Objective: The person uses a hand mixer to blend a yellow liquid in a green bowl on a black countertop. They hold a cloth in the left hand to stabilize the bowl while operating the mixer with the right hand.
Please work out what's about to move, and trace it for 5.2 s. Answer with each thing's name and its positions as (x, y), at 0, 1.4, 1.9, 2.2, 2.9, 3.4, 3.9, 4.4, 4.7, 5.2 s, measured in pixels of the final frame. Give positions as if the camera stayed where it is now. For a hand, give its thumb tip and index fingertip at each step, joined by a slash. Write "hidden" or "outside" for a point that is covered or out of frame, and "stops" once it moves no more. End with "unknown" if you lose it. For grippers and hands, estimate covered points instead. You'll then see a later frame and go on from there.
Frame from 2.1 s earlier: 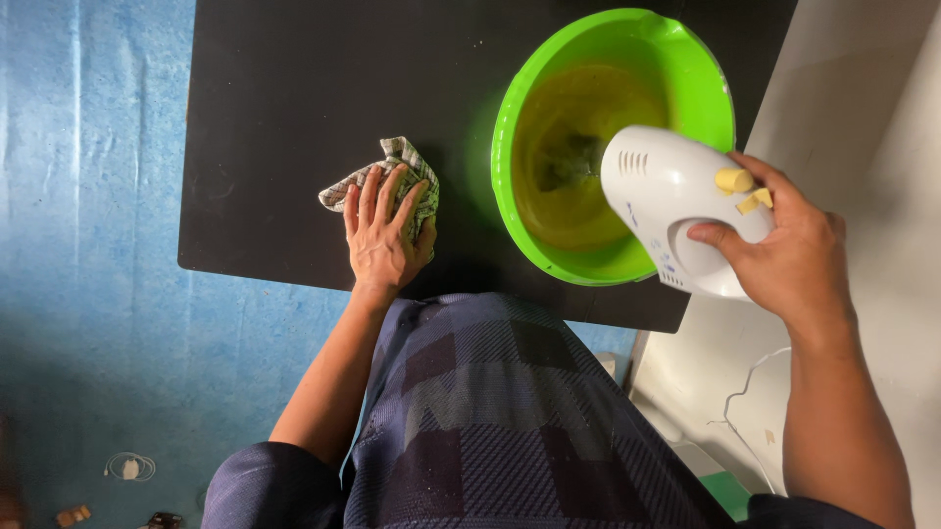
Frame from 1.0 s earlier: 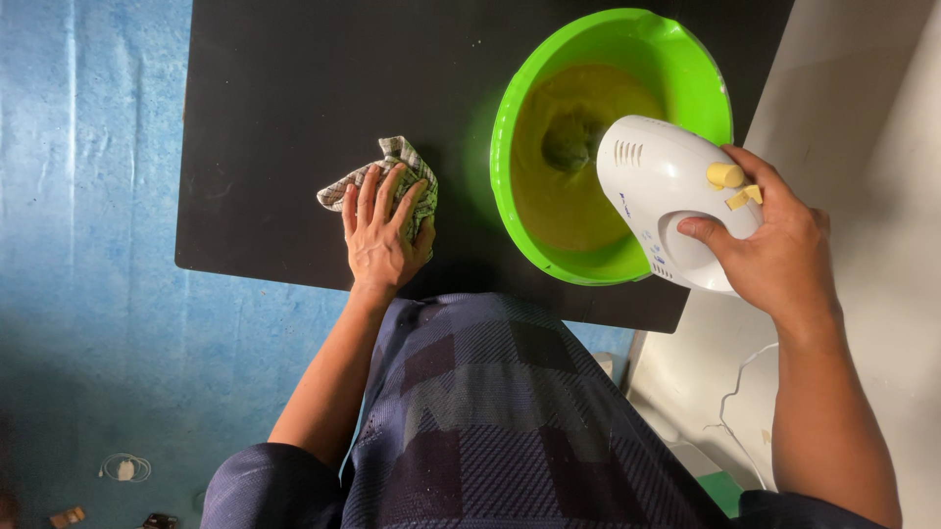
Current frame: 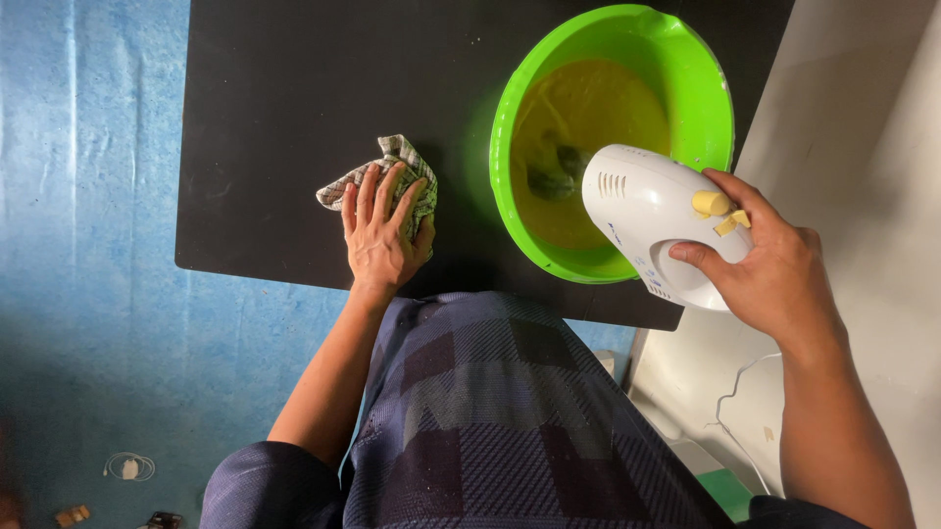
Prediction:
white electric hand mixer: (663, 222) (725, 204) (658, 178) (652, 234) (732, 228) (712, 155) (646, 173) (658, 242) (680, 259) (709, 261)
right hand: (675, 250)/(710, 179) (734, 219)/(779, 157) (673, 205)/(708, 128) (670, 265)/(697, 187) (741, 244)/(783, 186) (722, 171)/(767, 98) (659, 202)/(694, 120) (672, 275)/(703, 200) (693, 288)/(723, 218) (721, 285)/(756, 222)

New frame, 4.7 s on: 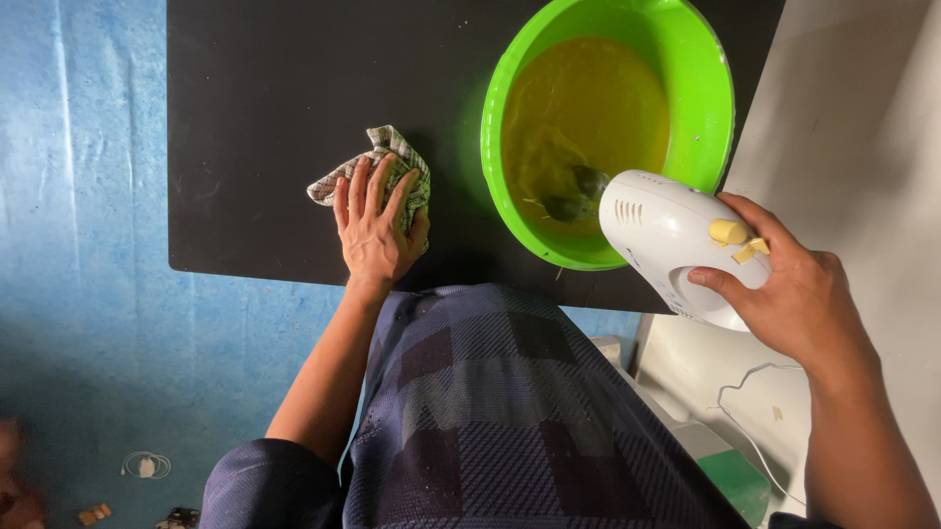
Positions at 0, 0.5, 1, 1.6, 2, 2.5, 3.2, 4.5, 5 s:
white electric hand mixer: (682, 244) (713, 245) (741, 214) (739, 154) (721, 132) (687, 123) (655, 156) (666, 228) (688, 234)
right hand: (695, 274)/(727, 199) (725, 269)/(762, 202) (748, 227)/(794, 169) (742, 166)/(792, 105) (729, 143)/(775, 75) (704, 139)/(747, 53) (670, 176)/(698, 91) (686, 259)/(713, 177) (703, 262)/(732, 185)

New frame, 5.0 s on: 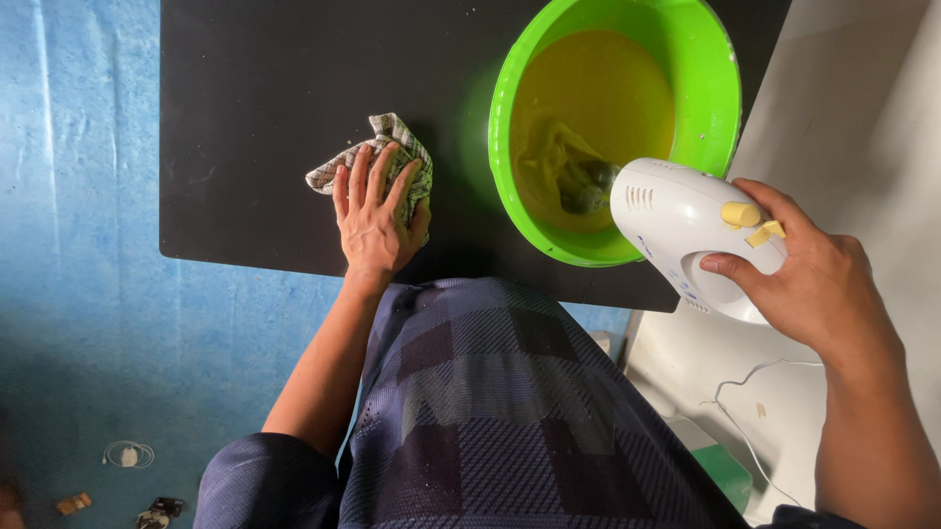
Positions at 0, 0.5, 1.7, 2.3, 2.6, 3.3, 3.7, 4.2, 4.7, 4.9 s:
white electric hand mixer: (694, 234) (711, 236) (748, 203) (752, 178) (745, 164) (716, 143) (694, 150) (670, 164) (653, 183) (653, 181)
right hand: (709, 263)/(740, 186) (723, 260)/(758, 190) (753, 218)/(804, 157) (757, 192)/(813, 129) (749, 177)/(801, 119) (727, 160)/(769, 87) (709, 171)/(749, 88) (684, 189)/(722, 105) (669, 212)/(702, 125) (671, 212)/(701, 127)

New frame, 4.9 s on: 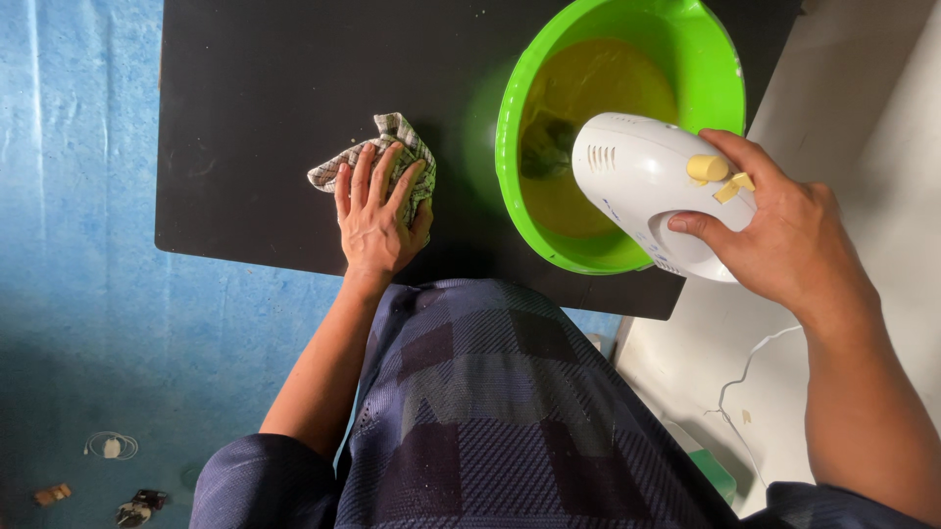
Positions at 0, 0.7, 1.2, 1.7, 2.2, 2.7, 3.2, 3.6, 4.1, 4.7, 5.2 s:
white electric hand mixer: (659, 190) (716, 165) (742, 173) (755, 192) (727, 174) (670, 202) (664, 218) (703, 183) (745, 191) (738, 200) (712, 219)
right hand: (676, 221)/(708, 139) (726, 183)/(773, 110) (744, 187)/(804, 127) (755, 204)/(810, 154) (733, 190)/(785, 129) (679, 232)/(720, 152) (678, 252)/(710, 171) (715, 205)/(760, 131) (748, 206)/(801, 150) (741, 215)/(791, 157) (719, 240)/(764, 175)

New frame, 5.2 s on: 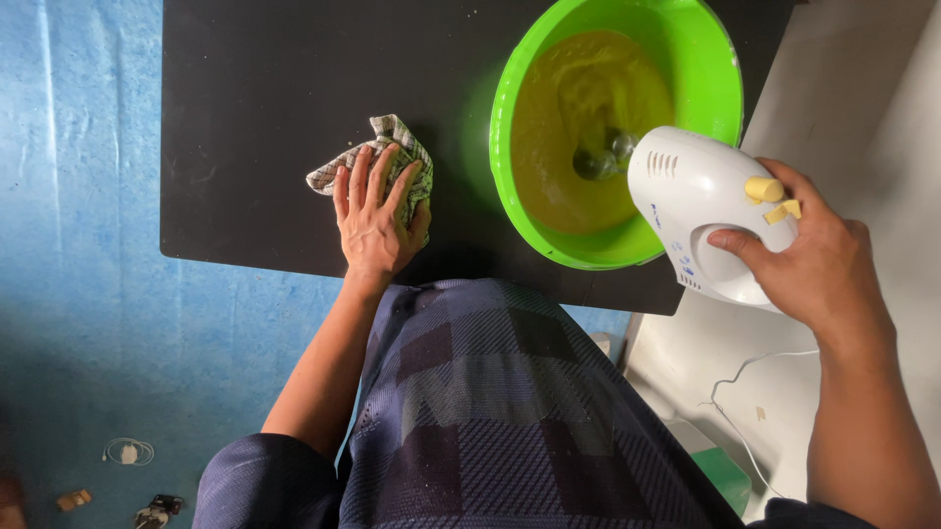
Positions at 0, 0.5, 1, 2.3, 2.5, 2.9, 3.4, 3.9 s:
white electric hand mixer: (710, 212) (676, 237) (703, 217) (664, 232) (673, 221) (728, 169) (662, 159) (686, 247)
right hand: (717, 233)/(763, 165) (685, 270)/(723, 196) (711, 242)/(751, 176) (673, 270)/(711, 192) (679, 251)/(720, 180) (732, 189)/(789, 127) (673, 182)/(723, 103) (692, 265)/(739, 204)

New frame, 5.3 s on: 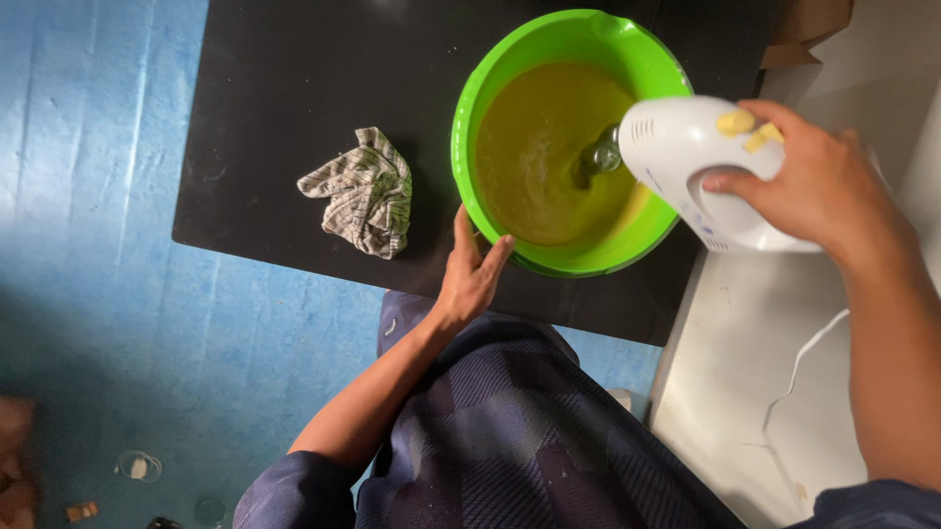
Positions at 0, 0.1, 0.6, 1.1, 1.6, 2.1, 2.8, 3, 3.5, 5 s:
white electric hand mixer: (707, 168) (690, 144) (572, 184) (659, 223) (608, 117) (598, 214) (637, 106) (579, 117) (649, 185) (658, 107)
green plastic mixing bowl: (572, 143) (569, 143) (563, 147) (561, 140) (552, 140) (560, 130) (550, 126) stops
left hand: (508, 237)/(477, 196) (503, 229)/(473, 187) (461, 134)/(446, 83) (460, 75)/(461, 60) (480, 211)/(433, 157) (461, 115)/(449, 69) (468, 196)/(455, 158) (455, 173)/(439, 130) (443, 130)/(446, 104) (400, 218)/(384, 174)
right hand: (704, 180)/(740, 106) (687, 149)/(726, 83) (570, 208)/(595, 126) (662, 238)/(692, 165) (604, 130)/(639, 50) (599, 244)/(624, 158) (633, 117)/(668, 39) (575, 135)/(608, 48) (656, 199)/(685, 126) (654, 114)/(692, 45)

